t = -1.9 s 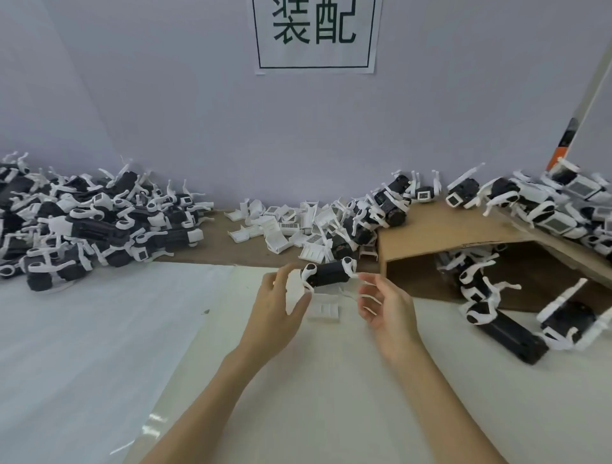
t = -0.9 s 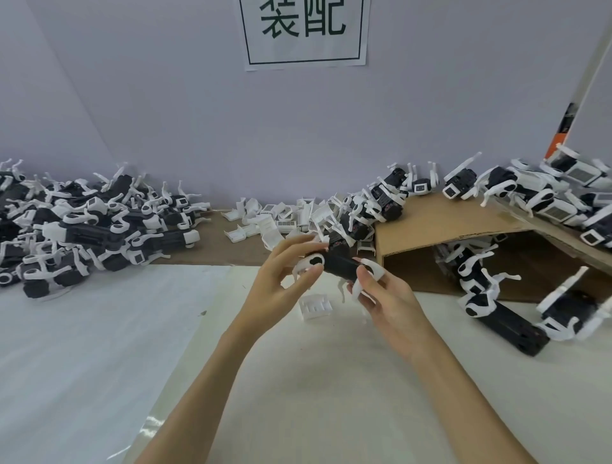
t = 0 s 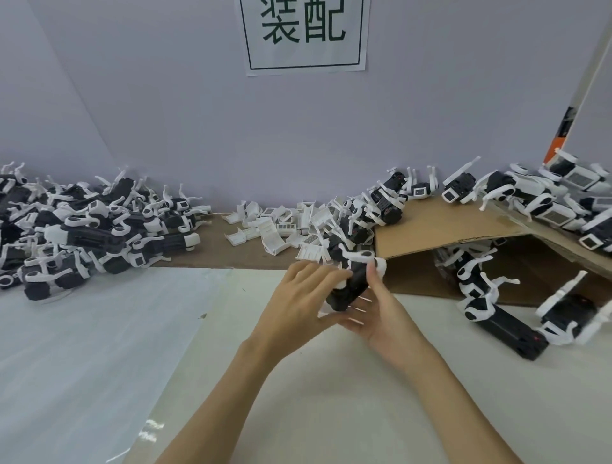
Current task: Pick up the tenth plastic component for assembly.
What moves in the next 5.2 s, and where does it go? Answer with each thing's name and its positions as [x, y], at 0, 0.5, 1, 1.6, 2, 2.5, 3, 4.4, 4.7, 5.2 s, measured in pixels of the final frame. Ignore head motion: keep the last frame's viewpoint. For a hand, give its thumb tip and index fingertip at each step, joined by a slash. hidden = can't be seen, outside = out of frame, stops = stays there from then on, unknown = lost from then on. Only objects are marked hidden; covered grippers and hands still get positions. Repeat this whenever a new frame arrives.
black and white robot dog toy: [352, 283] [343, 308] [323, 274] [340, 283] [314, 289] [308, 290] [277, 269] [322, 297] stops
white vented plastic cover: [313, 312] [313, 312] [313, 312] [313, 312] [313, 312] [313, 312] [312, 317] [322, 291] stops
left hand: [353, 309]/[345, 271] [342, 298]/[339, 271] [303, 271]/[309, 251] [352, 293]/[340, 260] [272, 239]/[303, 264] [279, 244]/[300, 282] [251, 256]/[265, 268] [294, 249]/[302, 280] [303, 253]/[307, 280] [301, 251]/[307, 279]
right hand: [362, 268]/[338, 285] [333, 319]/[317, 296] [326, 304]/[333, 271] [336, 305]/[337, 271] [316, 309]/[323, 275] [320, 286]/[326, 309] [323, 328]/[319, 317] [315, 313]/[335, 263] [315, 307]/[321, 271] [316, 310]/[322, 281]

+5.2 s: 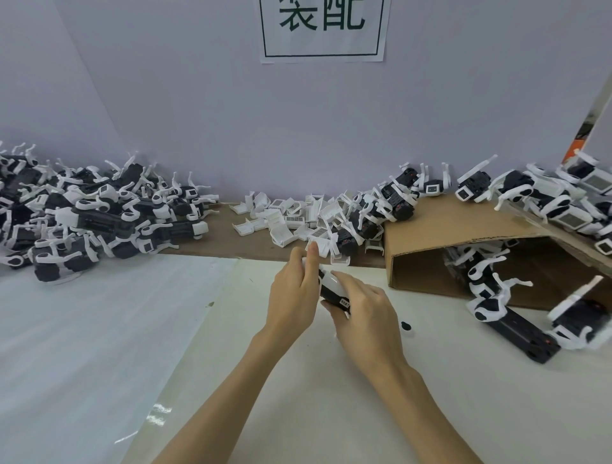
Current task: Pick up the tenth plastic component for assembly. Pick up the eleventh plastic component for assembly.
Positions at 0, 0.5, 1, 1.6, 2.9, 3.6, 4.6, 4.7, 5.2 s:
black and white robot dog toy: [332, 290] [343, 278] [333, 282] [367, 218] hidden hidden hidden hidden hidden
white vented plastic cover: [333, 283] [352, 283] [339, 290] hidden hidden hidden hidden hidden hidden
black and white robot dog toy: [173, 232] [173, 232] [173, 232] [173, 232] [207, 218] [340, 284] [320, 271] [318, 274] [293, 300]
left hand: [313, 243]/[318, 272] [340, 270]/[329, 258] [340, 267]/[313, 262] [239, 220]/[260, 234] [218, 235]/[235, 219] [319, 262]/[317, 269] [300, 258]/[308, 263] [293, 261]/[305, 254] [248, 242]/[295, 272]
right hand: [325, 303]/[332, 274] [335, 288]/[347, 268] [326, 301]/[331, 272] [379, 219]/[363, 229] [344, 268]/[318, 274] [361, 266]/[347, 272] [328, 295]/[330, 269] [323, 309]/[328, 273] [290, 327]/[302, 281]

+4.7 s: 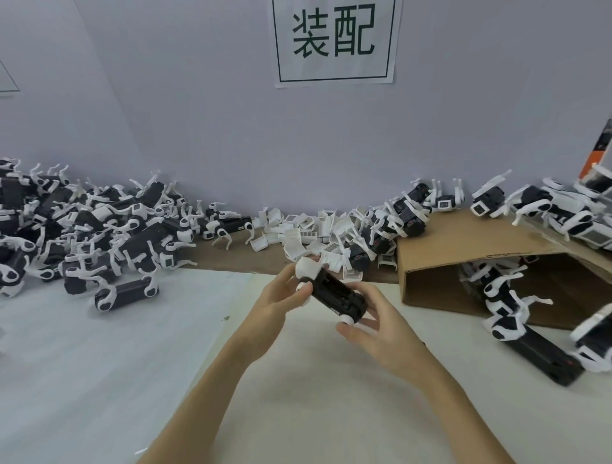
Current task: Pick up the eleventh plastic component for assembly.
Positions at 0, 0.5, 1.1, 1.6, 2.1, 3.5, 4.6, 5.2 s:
black and white robot dog toy: [331, 290] [306, 316] [326, 309] [309, 304] [283, 296] [296, 304] [327, 316] [331, 314]
white vented plastic cover: [332, 260] [332, 260] [332, 260] [332, 260] [332, 260] [362, 305] [333, 312] [340, 309]
left hand: [307, 277]/[318, 269] [263, 259]/[308, 288] [296, 265]/[327, 274] [283, 256]/[299, 279] [252, 275]/[267, 294] [268, 278]/[275, 292] [292, 267]/[319, 292] [322, 272]/[325, 297]
right hand: [336, 325]/[341, 289] [303, 342]/[315, 296] [319, 328]/[339, 292] [319, 313]/[326, 304] [337, 283]/[337, 274] [353, 313]/[353, 292] [318, 324]/[325, 286] [328, 326]/[338, 293]

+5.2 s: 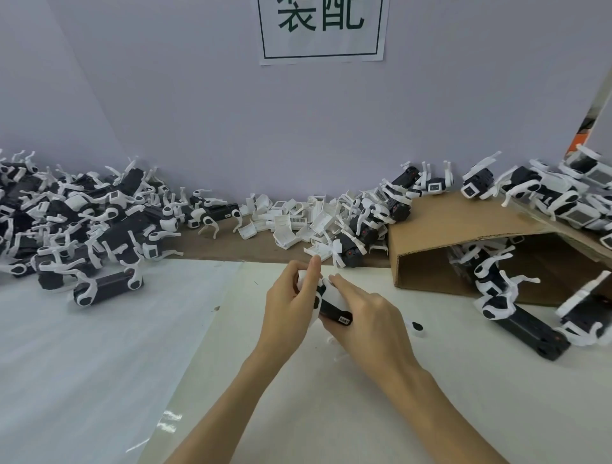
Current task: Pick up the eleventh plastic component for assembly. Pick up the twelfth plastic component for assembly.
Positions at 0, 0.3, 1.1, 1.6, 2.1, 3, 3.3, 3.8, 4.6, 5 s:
black and white robot dog toy: [326, 300] [324, 300] [320, 296] [336, 299] [329, 294] [321, 292] [331, 289] [335, 289] [409, 198] hidden
white vented plastic cover: [334, 295] [330, 294] [322, 289] [344, 302] [333, 300] [328, 294] [341, 289] [345, 287] hidden hidden
left hand: [316, 258]/[318, 284] [312, 257]/[319, 282] [298, 253]/[308, 285] [334, 287]/[332, 269] [324, 299]/[321, 275] [318, 271]/[311, 279] [332, 283]/[317, 272] [333, 267]/[334, 279] [274, 257]/[302, 274] [277, 261]/[295, 285]
right hand: [322, 313]/[332, 279] [321, 316]/[328, 270] [323, 315]/[316, 275] [330, 308]/[338, 299] [327, 306]/[330, 287] [323, 318]/[331, 273] [341, 307]/[336, 270] [339, 306]/[338, 274] [436, 201]/[406, 206] [395, 257]/[362, 260]

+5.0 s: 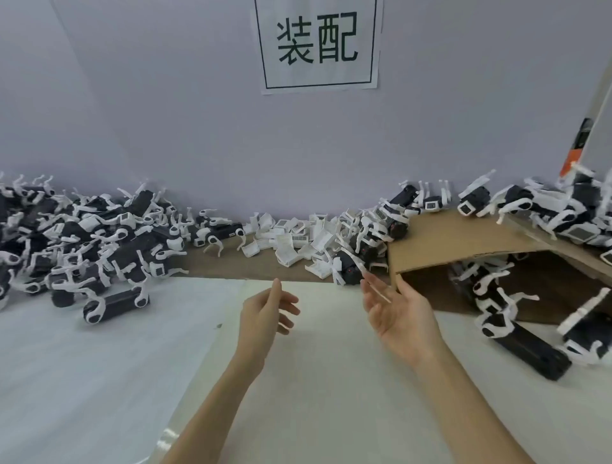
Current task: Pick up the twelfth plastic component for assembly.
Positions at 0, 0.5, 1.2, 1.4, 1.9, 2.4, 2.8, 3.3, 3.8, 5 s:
black and white robot dog toy: [116, 304] [120, 303] [378, 309] [378, 322] [347, 303] [343, 294] [349, 301] [338, 313] [324, 301] [319, 308]
left hand: [276, 280]/[294, 303] [154, 298]/[147, 277] [370, 328]/[397, 315] [363, 335]/[390, 315] [330, 293]/[327, 282] [320, 299]/[323, 282] [315, 323]/[327, 273] [312, 282]/[324, 294] [297, 280]/[331, 299] [303, 282]/[312, 279]
right hand: [391, 275]/[360, 278] [350, 291]/[327, 300] [389, 283]/[358, 294] [370, 293]/[345, 303] [366, 286]/[359, 283] [377, 280]/[361, 272] [364, 300]/[353, 291] [346, 297]/[354, 275] [319, 324]/[317, 300] [328, 330]/[337, 290]

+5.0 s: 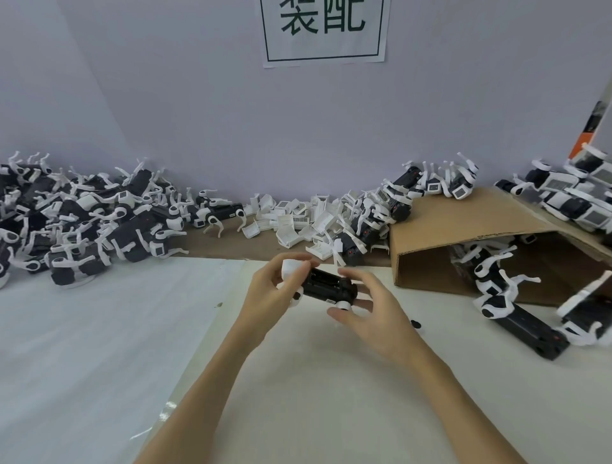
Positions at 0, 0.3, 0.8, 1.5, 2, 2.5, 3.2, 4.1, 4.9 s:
black and white robot dog toy: [321, 283] [292, 298] [304, 294] [273, 275] [265, 274] [289, 281] [321, 299] [331, 293] [330, 305]
white vented plastic cover: [319, 251] [319, 251] [319, 251] [319, 251] [319, 251] [358, 287] [322, 293] [337, 284] [337, 301]
left hand: [305, 260]/[313, 258] [225, 248]/[280, 283] [267, 247]/[294, 278] [245, 272]/[259, 280] [239, 278]/[249, 280] [261, 277]/[270, 281] [285, 253]/[313, 274] [321, 268]/[322, 274] [312, 293]/[328, 274]
right hand: [329, 309]/[338, 270] [313, 321]/[318, 284] [315, 305]/[322, 277] [323, 281]/[316, 272] [310, 266]/[307, 251] [355, 284]/[352, 277] [316, 305]/[317, 271] [333, 306]/[336, 271] [339, 308]/[332, 300]

